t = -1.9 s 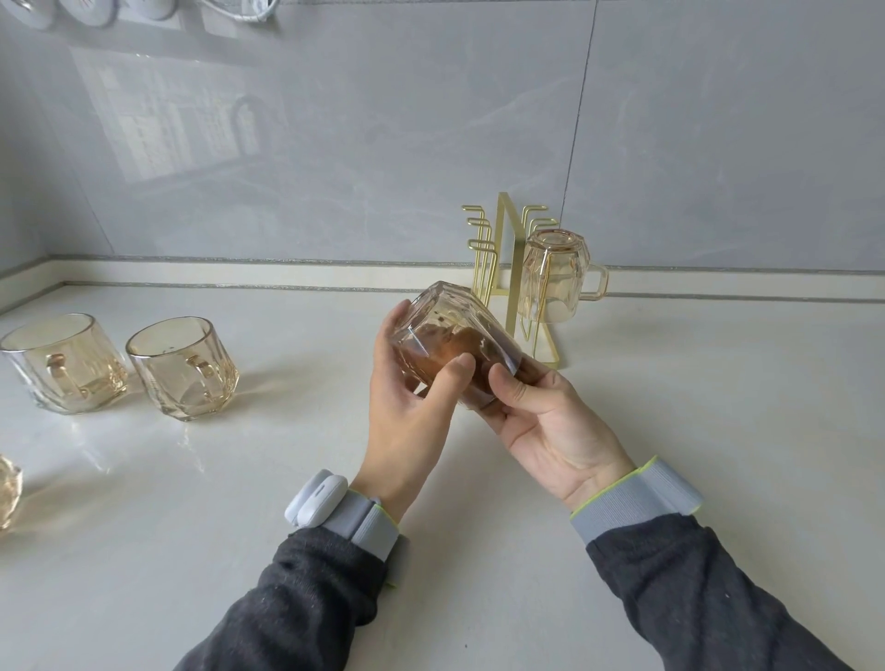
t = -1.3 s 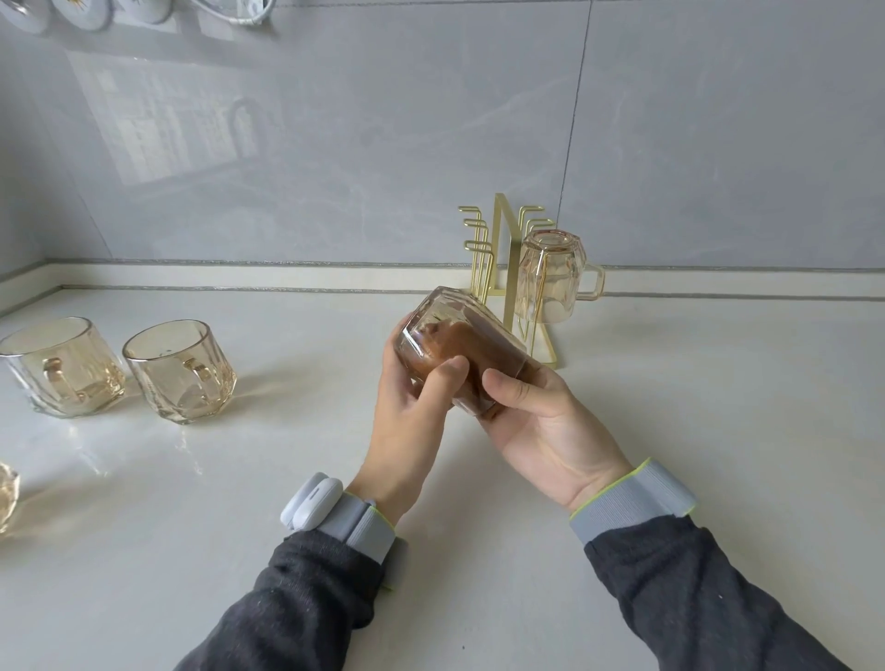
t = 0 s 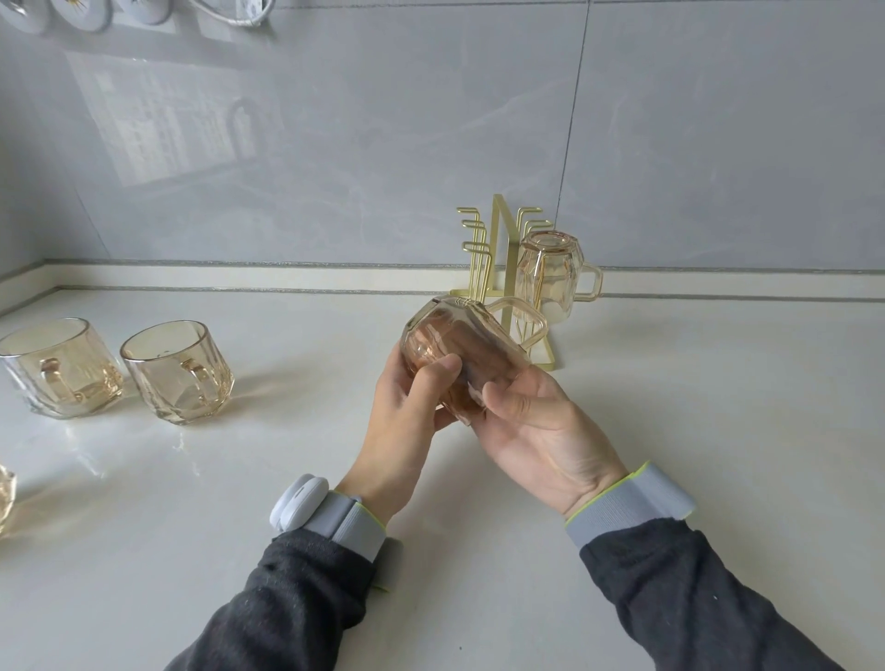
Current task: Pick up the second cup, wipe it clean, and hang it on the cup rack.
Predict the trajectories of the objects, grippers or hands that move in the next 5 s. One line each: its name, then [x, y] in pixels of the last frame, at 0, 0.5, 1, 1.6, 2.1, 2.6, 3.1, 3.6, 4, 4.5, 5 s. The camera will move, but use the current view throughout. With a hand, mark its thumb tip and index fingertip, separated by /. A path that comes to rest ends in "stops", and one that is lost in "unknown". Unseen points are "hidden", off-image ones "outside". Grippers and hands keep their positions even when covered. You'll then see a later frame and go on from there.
amber faceted glass cup: [463, 353] [458, 352] [438, 350] [451, 351] [448, 349] [436, 348] [450, 354] [463, 353] [455, 355] [456, 356] [439, 348]
brown cleaning cloth: [467, 356] [463, 356] [483, 392] [456, 359] [454, 359] [483, 396] [459, 365] [473, 355] [465, 360] [459, 362] [470, 383]
left hand: [455, 365]/[458, 352] [448, 363]/[450, 346] [446, 356]/[409, 325] [441, 363]/[438, 347] [443, 362]/[433, 343] [442, 353]/[409, 328] [447, 366]/[438, 340] [453, 358]/[450, 339] [467, 361]/[453, 347] [451, 364]/[455, 344] [441, 364]/[417, 326]
right hand: [462, 378]/[433, 325] [479, 359]/[438, 325] [474, 372]/[452, 348] [463, 375]/[431, 333] [465, 362]/[435, 334] [466, 370]/[455, 347] [465, 377]/[442, 338] [456, 384]/[438, 330] [449, 406]/[423, 349] [470, 369]/[432, 333] [470, 368]/[446, 344]

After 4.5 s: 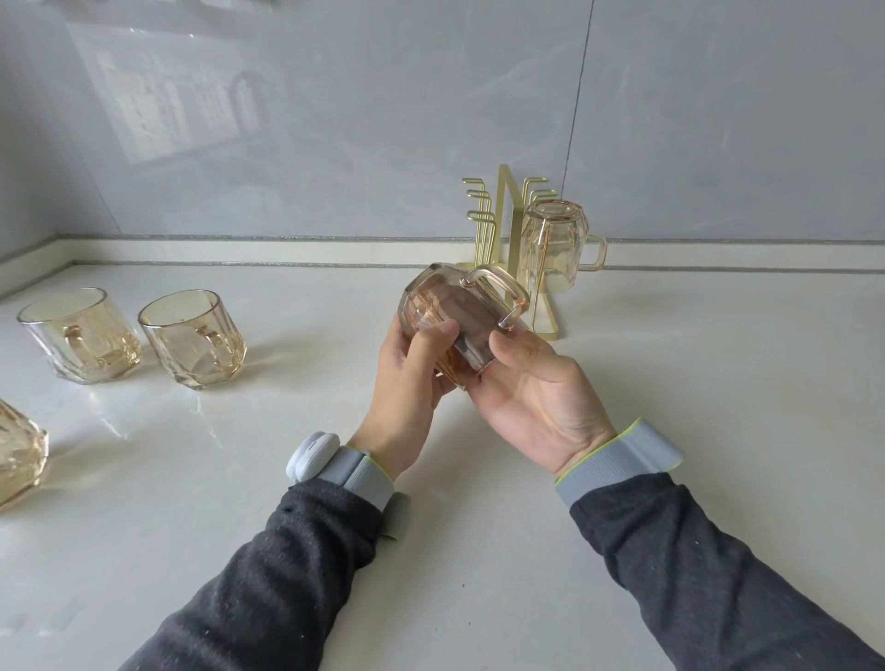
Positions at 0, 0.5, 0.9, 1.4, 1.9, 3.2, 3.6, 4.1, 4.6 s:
amber faceted glass cup: [459, 321] [443, 314] [441, 316] [455, 320] [454, 320] [414, 317] [411, 317] [420, 322] [411, 320]
brown cleaning cloth: [462, 325] [473, 346] [477, 351] [460, 325] [460, 327] [517, 311] [475, 322] [483, 331] [478, 330]
left hand: [454, 327]/[458, 311] [445, 328]/[421, 294] [441, 324]/[428, 301] [452, 334]/[453, 314] [451, 332]/[448, 312] [447, 325]/[387, 296] [459, 328]/[391, 292] [453, 354]/[398, 293] [451, 338]/[389, 289]
right hand: [472, 329]/[436, 298] [473, 330]/[449, 308] [464, 330]/[438, 315] [463, 339]/[434, 301] [467, 330]/[432, 302] [501, 320]/[515, 325] [469, 350]/[464, 293] [479, 348]/[474, 364] [484, 352]/[452, 337]

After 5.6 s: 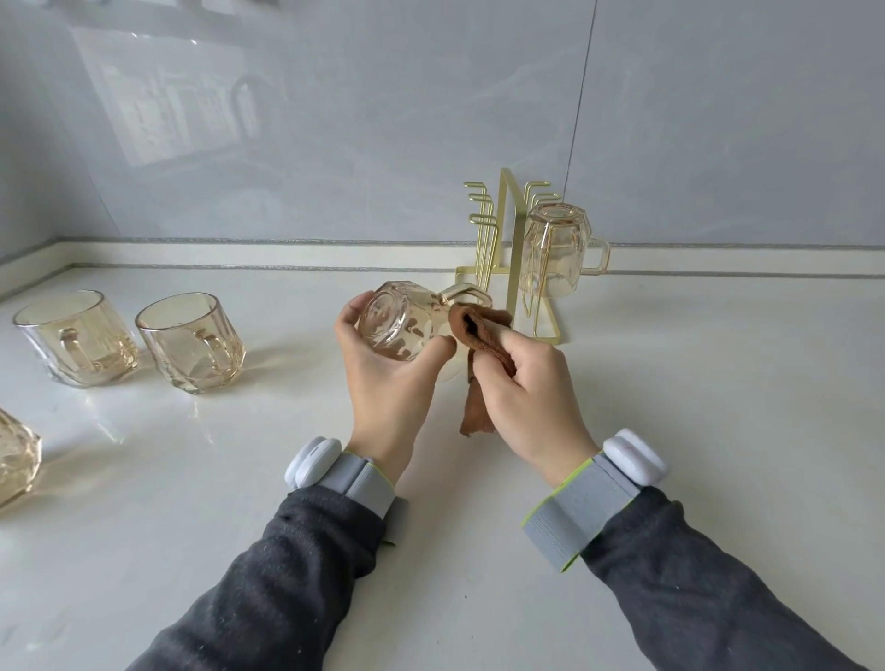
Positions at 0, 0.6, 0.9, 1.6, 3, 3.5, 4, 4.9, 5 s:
amber faceted glass cup: [411, 325] [420, 320] [420, 322] [430, 324] [433, 326] [417, 325] stops
brown cleaning cloth: [480, 353] [546, 300] [490, 345] [487, 345] [493, 327] [505, 339] [475, 355] [528, 367] [525, 363]
left hand: [441, 345]/[381, 296] [456, 350]/[398, 281] [453, 350]/[400, 277] [461, 355]/[416, 277] [473, 337]/[415, 277] [424, 317]/[413, 313] [415, 311]/[407, 316] [397, 307]/[403, 311] [400, 305]/[403, 310]
right hand: [480, 348]/[462, 355] [538, 296]/[526, 282] [505, 326]/[470, 296] [500, 327]/[484, 309] [504, 321]/[497, 291] [524, 301]/[502, 306] [484, 332]/[474, 321] [601, 315]/[515, 318] [572, 306]/[509, 319]

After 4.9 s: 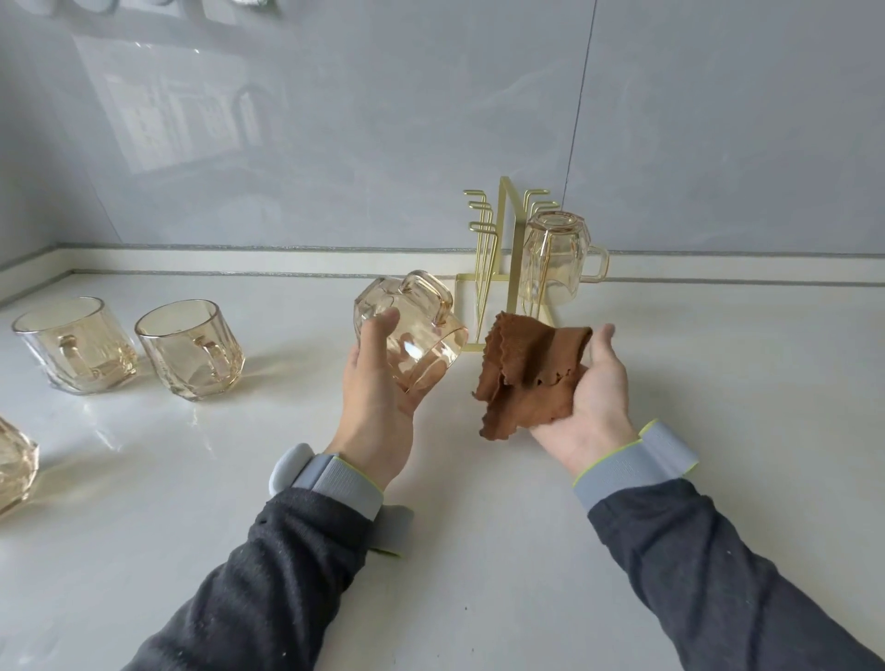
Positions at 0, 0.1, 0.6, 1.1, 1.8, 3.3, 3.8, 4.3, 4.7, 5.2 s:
amber faceted glass cup: [409, 327] [413, 327] [453, 343] [450, 345] [443, 347] [417, 333] [426, 335] [453, 342] [464, 335] [451, 337]
brown cleaning cloth: [528, 374] [525, 369] [546, 302] [506, 321] [474, 311] [441, 318] [467, 317] [492, 317] [518, 308] [533, 320]
left hand: [397, 313]/[403, 317] [401, 312]/[403, 317] [424, 325]/[465, 327] [420, 327]/[462, 331] [416, 325]/[454, 344] [392, 319]/[440, 329] [400, 324]/[447, 329] [424, 321]/[448, 330] [451, 320]/[475, 327] [416, 301]/[460, 321]
right hand: [601, 322]/[515, 325] [572, 313]/[509, 326] [533, 303]/[541, 293] [504, 303]/[486, 298] [491, 360]/[456, 300] [438, 361]/[422, 313] [473, 339]/[459, 300] [493, 327]/[480, 295] [512, 316]/[510, 340] [545, 302]/[522, 334]

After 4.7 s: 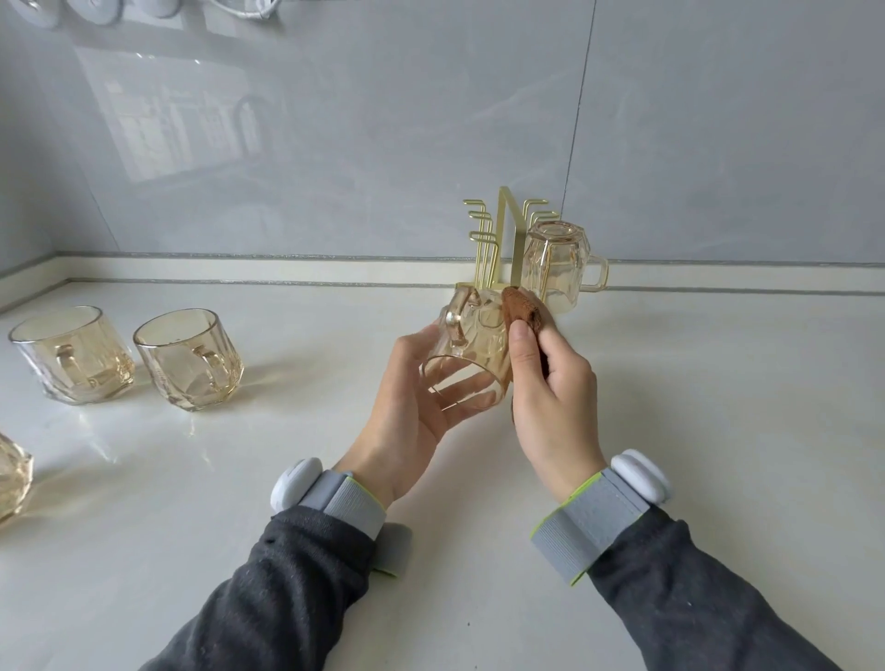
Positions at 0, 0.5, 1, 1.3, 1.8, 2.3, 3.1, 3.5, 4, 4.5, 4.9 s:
amber faceted glass cup: [466, 346] [453, 348] [459, 345] [428, 336] [440, 334] [436, 330] [427, 327] [439, 329] [452, 338] [462, 346] [463, 347]
brown cleaning cloth: [520, 318] [535, 331] [503, 315] [435, 338] [448, 340] [485, 327] [451, 335] [491, 327] [512, 348] [515, 343] [536, 336]
left hand: [453, 331]/[476, 337] [418, 311]/[461, 331] [434, 317]/[467, 331] [394, 307]/[445, 319] [410, 310]/[447, 315] [386, 305]/[445, 318] [365, 310]/[435, 319] [376, 307]/[446, 316] [400, 313]/[453, 323] [429, 304]/[457, 330] [423, 311]/[465, 353]
right hand: [513, 326]/[512, 351] [546, 313]/[524, 344] [489, 337]/[484, 299] [436, 376]/[421, 333] [449, 367]/[433, 329] [486, 342]/[477, 311] [448, 369]/[436, 327] [492, 338]/[479, 308] [517, 322]/[506, 334] [514, 327]/[504, 366] [547, 319]/[523, 335]

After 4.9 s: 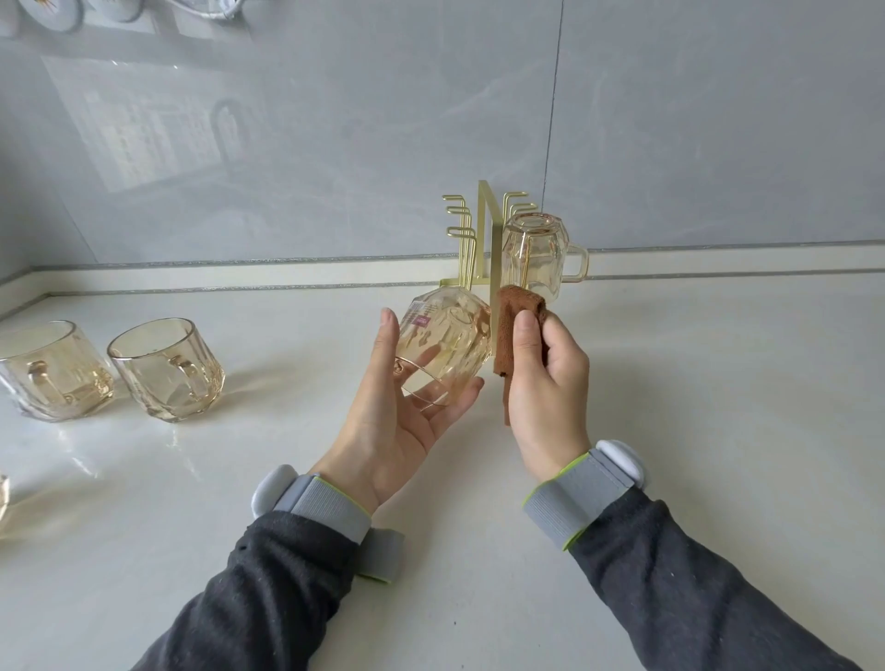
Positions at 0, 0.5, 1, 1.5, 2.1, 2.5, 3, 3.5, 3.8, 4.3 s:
amber faceted glass cup: [442, 344] [440, 345] [410, 325] [442, 339] [430, 335] [417, 331] [444, 336] [455, 333] [453, 337] [447, 338]
brown cleaning cloth: [514, 329] [474, 314] [407, 352] [488, 319] [440, 324] [437, 334] [499, 335] [509, 333] [509, 334] [502, 330]
left hand: [399, 310]/[447, 350] [414, 315]/[455, 334] [361, 311]/[428, 318] [414, 315]/[451, 329] [396, 311]/[440, 319] [378, 309]/[434, 325] [409, 318]/[442, 324] [432, 318]/[415, 315] [408, 322]/[428, 310] [417, 317]/[435, 327]
right hand: [526, 311]/[501, 329] [462, 342]/[456, 301] [426, 374]/[400, 341] [495, 327]/[491, 292] [440, 357]/[426, 318] [448, 355]/[435, 316] [506, 315]/[482, 311] [518, 310]/[495, 302] [513, 315]/[490, 319] [511, 315]/[489, 328]

